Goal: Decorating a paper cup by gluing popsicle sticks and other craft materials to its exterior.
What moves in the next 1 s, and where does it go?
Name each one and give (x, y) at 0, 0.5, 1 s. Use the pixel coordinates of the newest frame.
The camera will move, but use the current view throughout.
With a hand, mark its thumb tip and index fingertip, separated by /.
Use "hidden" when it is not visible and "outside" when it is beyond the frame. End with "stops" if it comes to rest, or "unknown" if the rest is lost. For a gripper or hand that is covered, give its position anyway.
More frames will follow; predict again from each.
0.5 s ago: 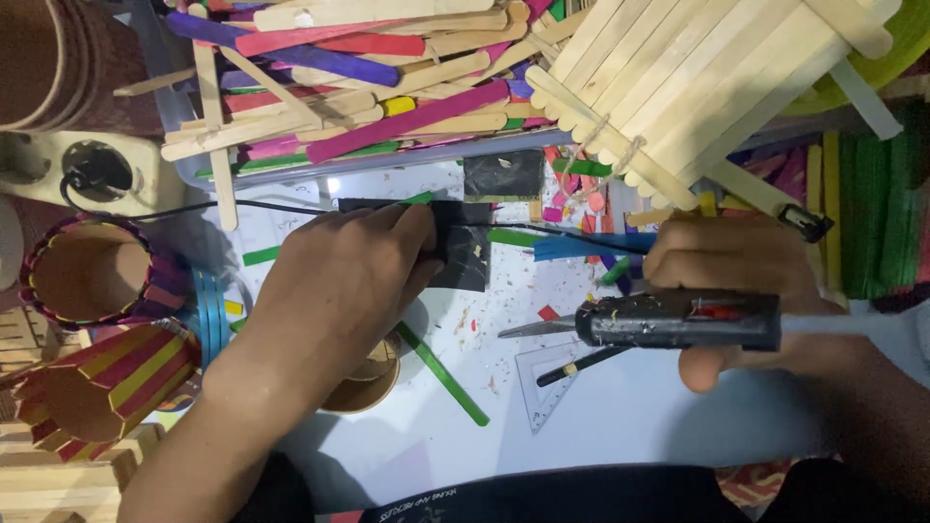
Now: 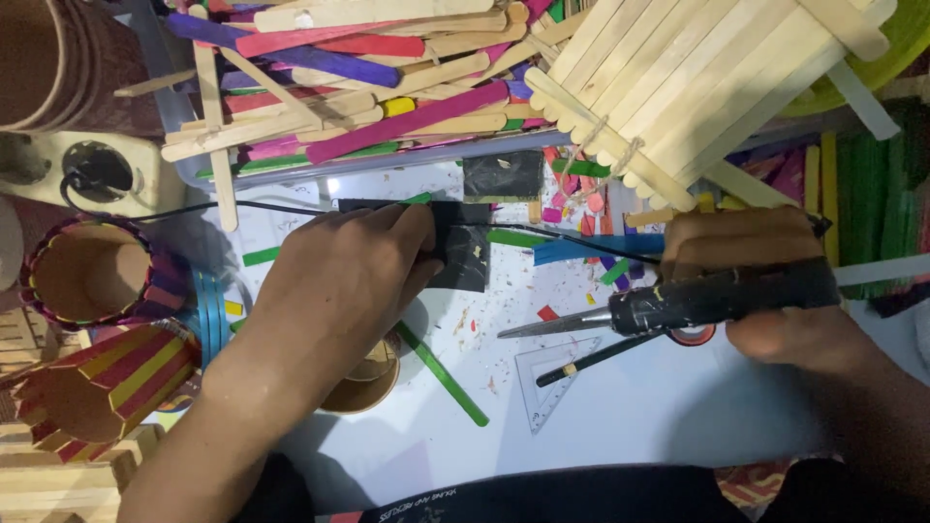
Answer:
black hot glue gun: (719, 296) (662, 287) (658, 292)
left hand: (428, 266)/(407, 253) (428, 259)/(419, 255) (555, 362)/(554, 303)
right hand: (704, 320)/(689, 330) (663, 322)/(682, 238) (653, 321)/(683, 239)

